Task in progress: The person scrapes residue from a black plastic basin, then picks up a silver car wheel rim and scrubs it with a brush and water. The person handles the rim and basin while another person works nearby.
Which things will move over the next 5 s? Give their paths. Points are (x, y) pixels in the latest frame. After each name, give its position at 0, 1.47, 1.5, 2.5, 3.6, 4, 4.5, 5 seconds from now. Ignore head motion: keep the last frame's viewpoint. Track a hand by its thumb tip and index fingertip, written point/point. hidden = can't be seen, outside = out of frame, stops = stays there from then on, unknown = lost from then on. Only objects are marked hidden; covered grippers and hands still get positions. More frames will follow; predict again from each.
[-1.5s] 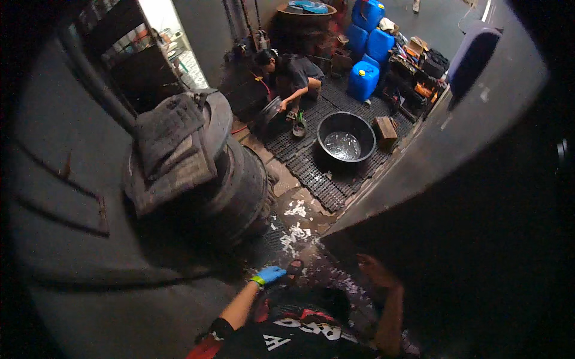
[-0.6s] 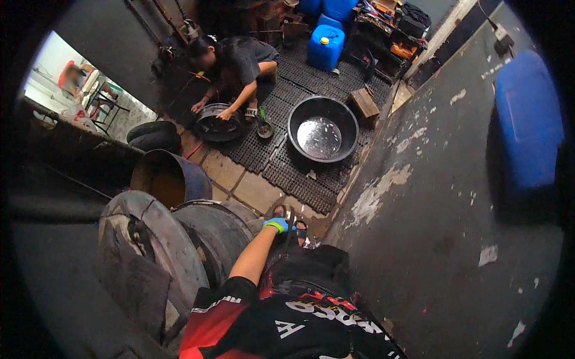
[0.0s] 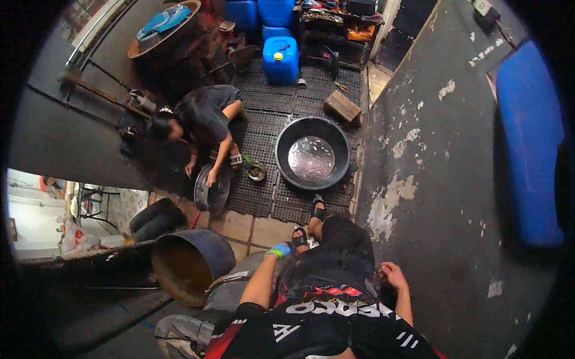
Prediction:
left hand: (293, 248)/(287, 250) (246, 59)/(249, 63) (249, 61)/(251, 66) (269, 31)/(267, 35) (267, 30)/(265, 33) (268, 31)/(267, 35) (270, 34)/(268, 38) (283, 26)/(282, 29)
right hand: (382, 266)/(380, 265) (346, 83)/(347, 90) (346, 81)/(347, 87) outside outside outside (372, 2)/(378, 3) (374, 5)/(377, 7)

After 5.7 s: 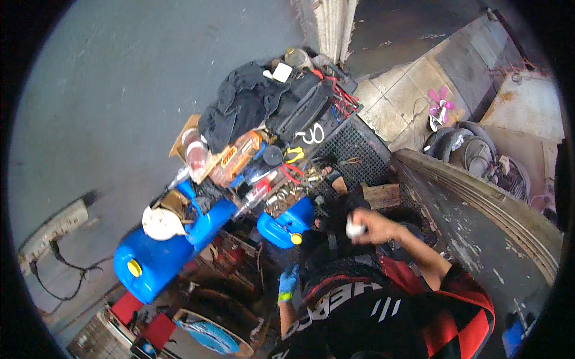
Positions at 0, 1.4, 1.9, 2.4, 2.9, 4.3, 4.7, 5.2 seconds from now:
white tape roll: (355, 227) (363, 334) (384, 338) (390, 298) (376, 309) (478, 74) (484, 56) hidden
left hand: (297, 269)/(296, 265) (294, 268)/(298, 268) (296, 273)/(298, 272) (365, 286)/(368, 260) (370, 304)/(372, 283) (304, 249)/(299, 245) (310, 253)/(308, 253) (293, 264)/(290, 261)
right hand: (355, 242)/(358, 226) (362, 321)/(356, 315) (384, 336)/(382, 309) (393, 295)/(401, 255) (422, 264)/(413, 243) (477, 99)/(460, 99) (367, 209)/(370, 203) (346, 242)/(367, 228)

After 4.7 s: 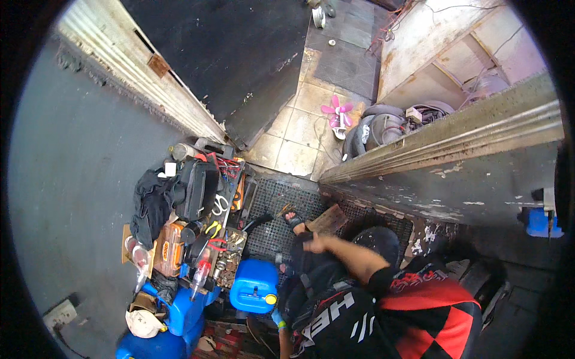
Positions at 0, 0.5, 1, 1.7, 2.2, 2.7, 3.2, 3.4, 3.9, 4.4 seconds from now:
yellow-orange heat gun: hidden hidden hidden (225, 182) (225, 182) (230, 177) (248, 204) (281, 216) (326, 232) (366, 244)
left hand: (283, 302)/(283, 303) (278, 319)/(275, 318) (284, 303)/(270, 304) (295, 290)/(274, 284) (295, 290)/(274, 286) (293, 293)/(276, 290) (301, 294)/(278, 292) (297, 293)/(276, 293) (275, 251)/(260, 255) (250, 237)/(252, 235)
right hand: (304, 240)/(307, 233) (305, 277)/(320, 255) (292, 259)/(295, 252) (277, 215)/(280, 214) (282, 240)/(287, 241) (223, 190)/(225, 182) (259, 230)/(261, 220) (283, 244)/(287, 234) (313, 259)/(320, 246) (356, 283)/(367, 265)

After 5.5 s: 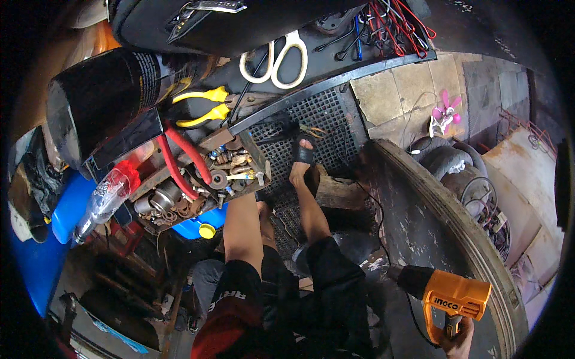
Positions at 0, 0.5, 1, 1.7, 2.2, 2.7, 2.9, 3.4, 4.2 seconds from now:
yellow-orange heat gun: (452, 296) (434, 285) outside hidden hidden hidden hidden (498, 317) (552, 233)
left hand: (235, 150)/(238, 147) (265, 173)/(271, 164) outside outside (246, 281)/(241, 262) (183, 262)/(177, 252) (192, 305)/(177, 289) outside unknown
right hand: (446, 334)/(458, 314) (407, 334)/(433, 307) outside unknown

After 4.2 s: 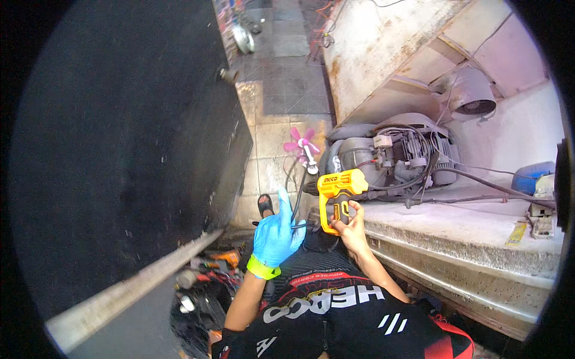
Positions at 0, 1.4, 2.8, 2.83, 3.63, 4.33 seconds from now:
yellow-orange heat gun: (341, 186) (275, 25) (277, 47) stops
left hand: (301, 222)/(280, 188) (244, 47)/(230, 46) (261, 101)/(262, 103) (263, 103)/(264, 105) (246, 30)/(250, 35) (247, 60)/(246, 78)
right hand: (333, 222)/(349, 201) (277, 31)/(275, 31) (286, 52)/(287, 56) (286, 55)/(288, 59) (245, 30)/(238, 31) (251, 31)/(239, 39)

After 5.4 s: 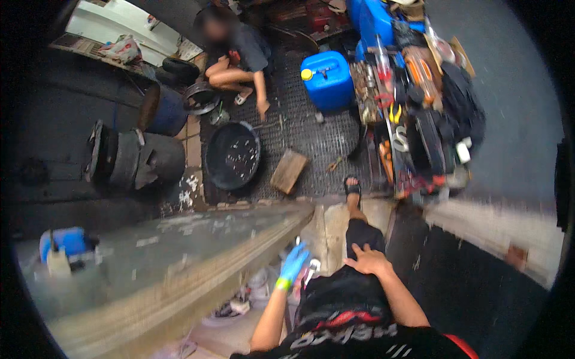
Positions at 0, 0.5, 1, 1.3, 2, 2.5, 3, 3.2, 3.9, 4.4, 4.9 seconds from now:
curved black motorcycle part: (362, 139) (365, 134) (364, 132) (351, 132) (258, 128) (223, 144) (236, 158) (247, 157) (241, 161) hidden hidden
left hand: (309, 253)/(308, 245) (328, 279)/(324, 273) (340, 255)/(335, 252) (334, 220)/(325, 220) (305, 198)/(301, 203) (292, 204)/(290, 208) (319, 173)/(323, 176) (317, 172)/(322, 173) (298, 206)/(296, 208) (289, 218)/(290, 220) (284, 186)/(283, 185)
right hand: (346, 254)/(357, 241) (365, 145)/(378, 142) (358, 145)/(365, 147) (348, 144)/(354, 145) (262, 132)/(270, 133) (226, 143)/(228, 143) (245, 148)/(245, 148) (256, 144)/(258, 145) (251, 138)/(255, 141) (351, 176)/(356, 186) (328, 144)/(333, 145)

